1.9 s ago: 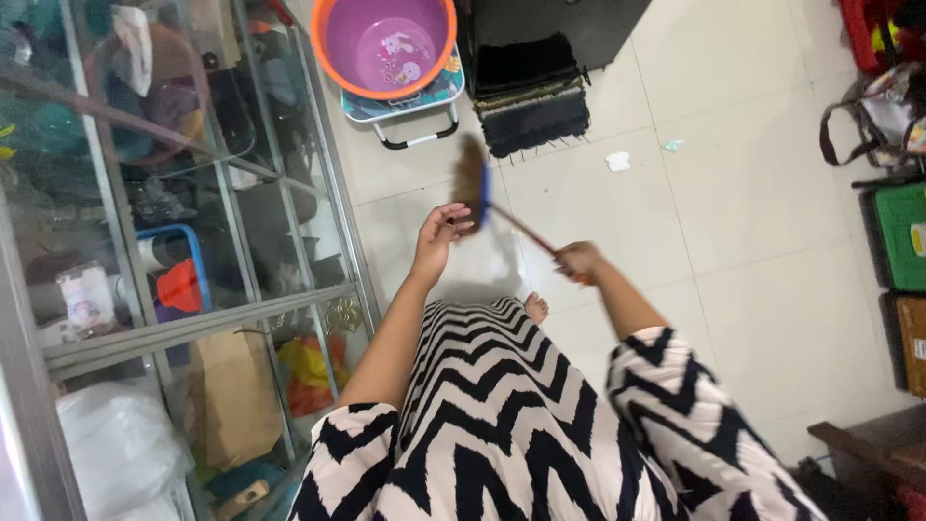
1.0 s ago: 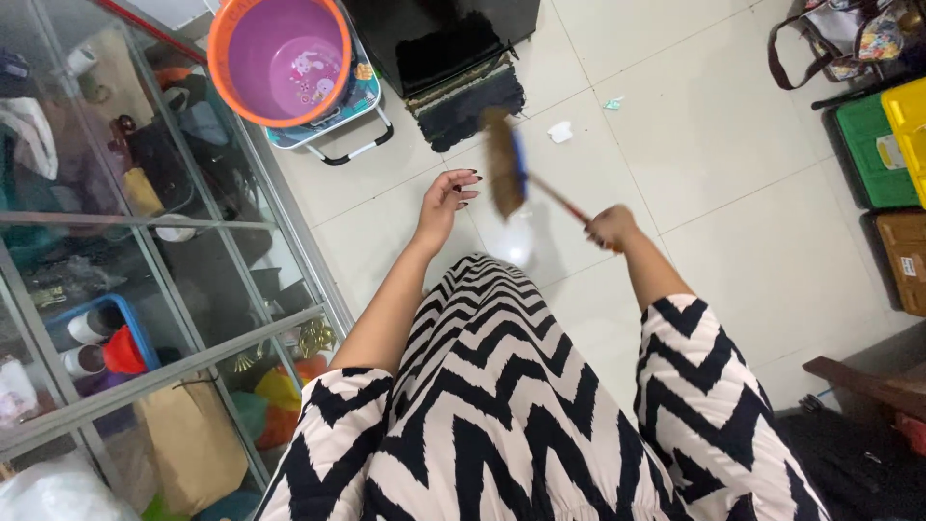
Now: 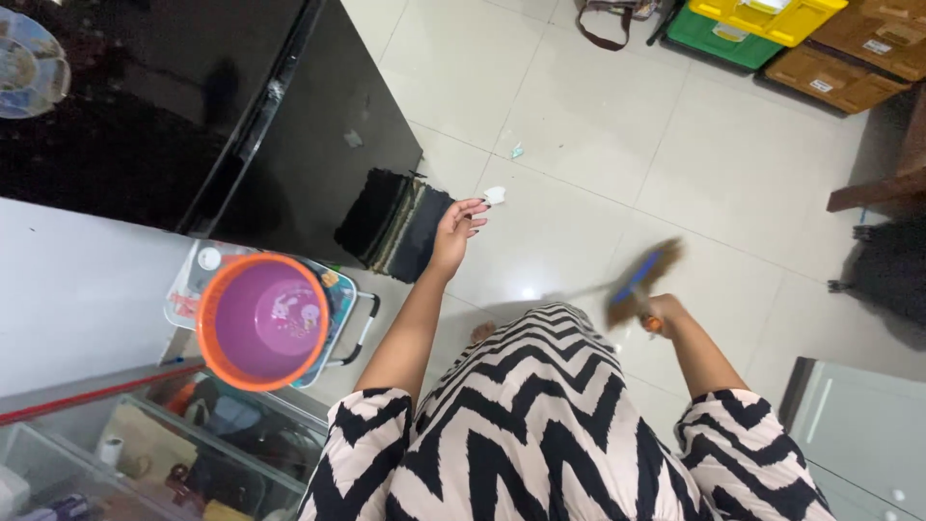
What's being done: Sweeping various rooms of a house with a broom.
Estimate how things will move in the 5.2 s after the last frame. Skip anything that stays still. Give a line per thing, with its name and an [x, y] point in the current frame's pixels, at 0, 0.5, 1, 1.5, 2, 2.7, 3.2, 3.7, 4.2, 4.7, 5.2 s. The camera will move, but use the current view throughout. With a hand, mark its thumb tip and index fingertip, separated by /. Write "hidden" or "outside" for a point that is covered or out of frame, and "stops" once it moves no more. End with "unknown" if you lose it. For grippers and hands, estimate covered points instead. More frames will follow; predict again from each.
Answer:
broom with blue head and orange handle: [641, 301] [502, 162] [702, 179] [538, 54] [663, 55] outside outside outside outside outside outside
white paper scrap: [495, 194] [409, 100] [394, 86] stops
small teal and white wrapper: [517, 151] [480, 76] outside stops
left hand: [468, 220]/[479, 202] [434, 212]/[444, 198] [489, 111]/[499, 96] [518, 61]/[526, 43] outside outside outside outside outside outside outside
right hand: [633, 294]/[638, 314] [533, 210]/[531, 215] [690, 206]/[694, 212] [579, 92]/[578, 100] [665, 83]/[669, 91] outside outside outside outside outside outside

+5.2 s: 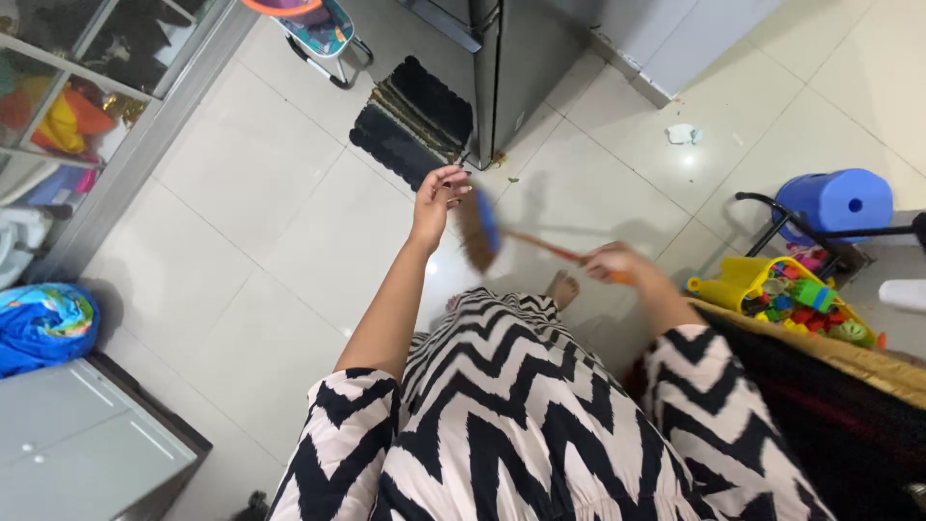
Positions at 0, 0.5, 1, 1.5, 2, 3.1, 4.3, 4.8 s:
broom with blue head and orange handle: [535, 242] [670, 204] [648, 160] [728, 149] [743, 172] [901, 108] outside outside
white paper scrap: [680, 133] [680, 133] [680, 133] [680, 133] [680, 133] [841, 108] outside outside
left hand: [448, 190]/[458, 169] [558, 165]/[569, 143] [581, 153]/[593, 132] [644, 76]/[661, 61] [742, 29]/[767, 19] outside outside outside
right hand: [584, 264]/[582, 262] [735, 250]/[730, 239] [681, 195]/[681, 196] [761, 187]/[760, 191] [805, 226]/[795, 227] [906, 128]/[901, 145] outside outside

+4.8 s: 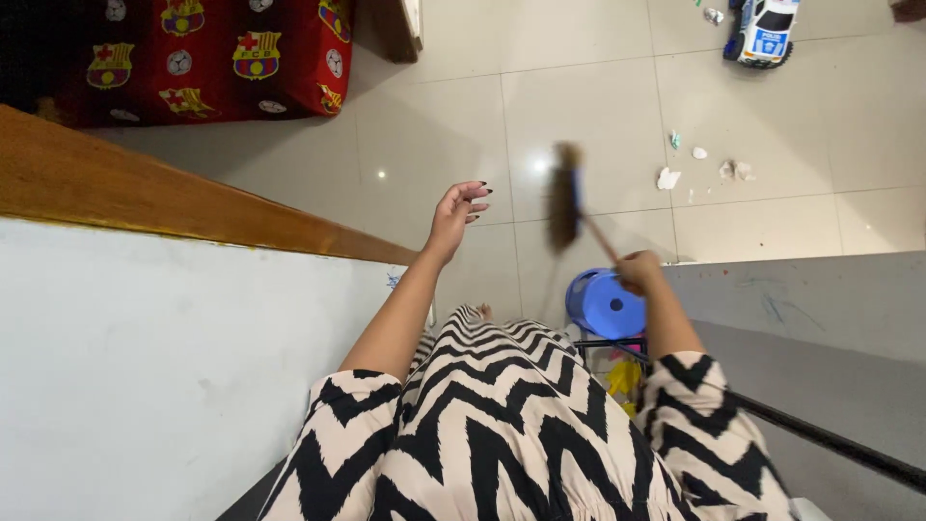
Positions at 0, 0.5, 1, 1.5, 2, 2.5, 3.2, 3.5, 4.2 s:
broom with blue head and orange handle: [598, 236] [517, 224] [571, 157] [480, 189] [525, 68] [406, 123] [583, 9] outside outside
left hand: [467, 202]/[479, 185] [448, 206]/[454, 187] [435, 199]/[434, 178] [424, 194]/[419, 173] [395, 140]/[391, 124] [350, 109]/[344, 92] [371, 59]/[369, 42] [405, 1]/outside outside
right hand: [615, 267]/[616, 268] [585, 242]/[579, 239] [596, 177]/[608, 182] [530, 176]/[527, 177] [550, 86]/[556, 88] [445, 98]/[443, 104] [579, 33]/[585, 44] [570, 10]/[566, 17] outside

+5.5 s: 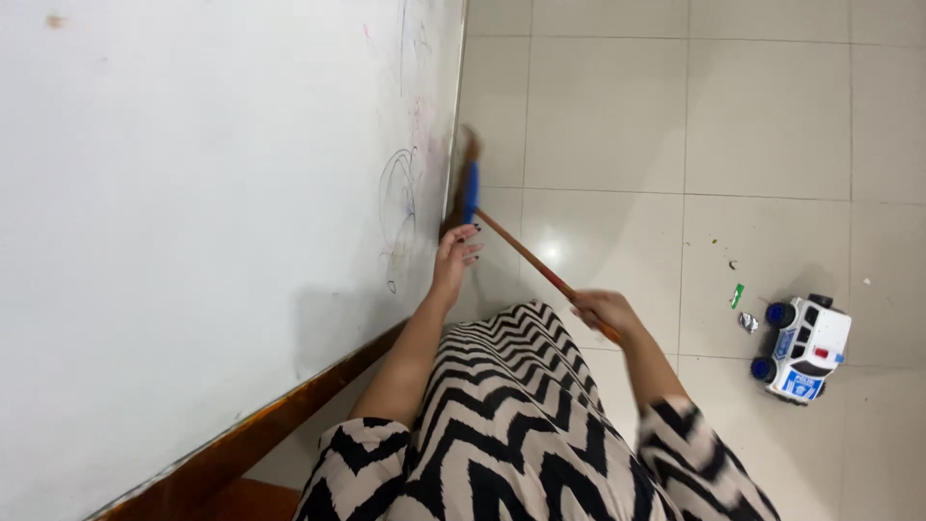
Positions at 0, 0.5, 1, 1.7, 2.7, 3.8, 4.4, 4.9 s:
broom with blue head and orange handle: [524, 253] [629, 234] [666, 247] [718, 281] [845, 232] outside [883, 251] [882, 254]
left hand: [461, 243]/[471, 227] [491, 232]/[497, 214] [576, 208]/[587, 190] [640, 231]/[657, 219] [813, 300]/[839, 293] outside [905, 286]/[893, 280] [891, 289]/[885, 283]
right hand: [575, 301]/[570, 299] [658, 276]/[652, 280] [686, 308]/[684, 303] [727, 331]/[718, 330] [881, 308]/[877, 287] [893, 349]/[919, 365] [820, 337]/[847, 343] [809, 335]/[844, 340]

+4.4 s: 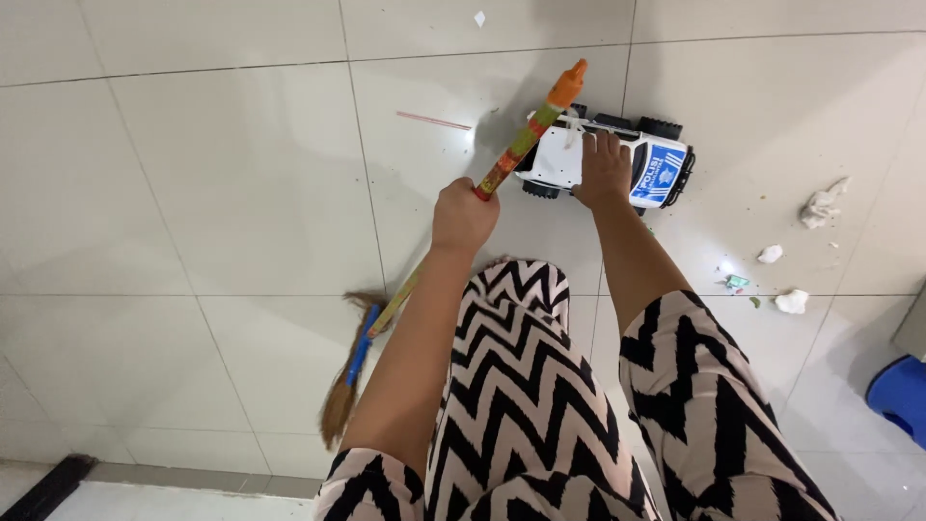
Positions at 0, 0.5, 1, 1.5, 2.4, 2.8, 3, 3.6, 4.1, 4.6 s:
broom with blue head and orange handle: [427, 263] [432, 252] [517, 233] [743, 476] outside outside outside outside outside outside
white and blue toy police car: [605, 162] [600, 158] [648, 126] outside outside outside outside outside outside outside
left hand: [484, 189]/[476, 204] [492, 194]/[482, 205] [518, 237]/[505, 249] [749, 508]/[709, 478] outside outside outside outside outside outside
right hand: [577, 189]/[590, 138] [574, 197]/[585, 132] [633, 223]/[727, 109] outside outside outside outside outside outside outside

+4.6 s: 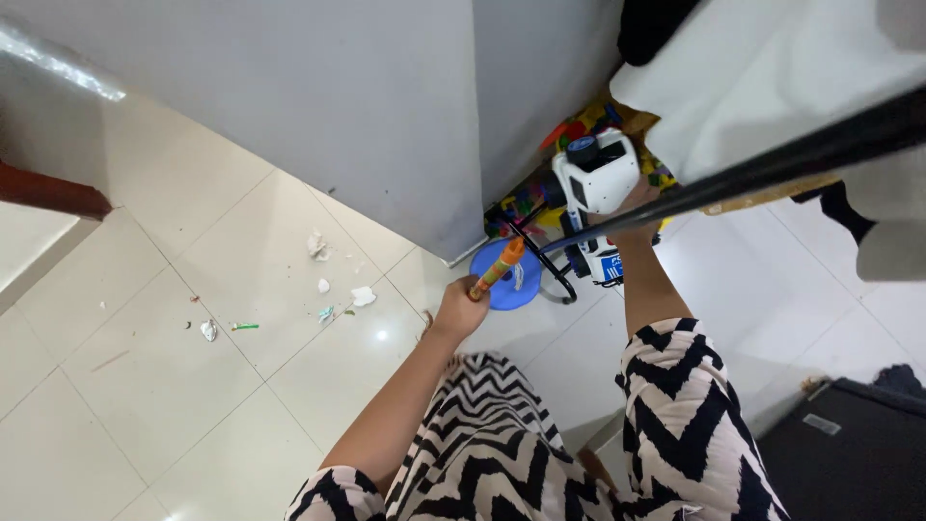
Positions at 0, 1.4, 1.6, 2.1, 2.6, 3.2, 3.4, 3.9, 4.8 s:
broom with blue head and orange handle: [479, 289] [410, 399] [381, 435] outside [360, 441] outside outside [352, 305] [266, 419]
white and blue toy police car: [603, 203] [550, 245] stops
left hand: [484, 289]/[484, 292] [484, 381]/[477, 371] [456, 424]/[446, 409] outside/[313, 499] outside outside outside outside outside
right hand: [591, 222]/[644, 190] [487, 375]/[479, 387] [449, 431]/[436, 407] outside [383, 432]/[396, 426] [334, 518]/[345, 513] outside [383, 320]/[394, 312] [293, 409]/[299, 411]

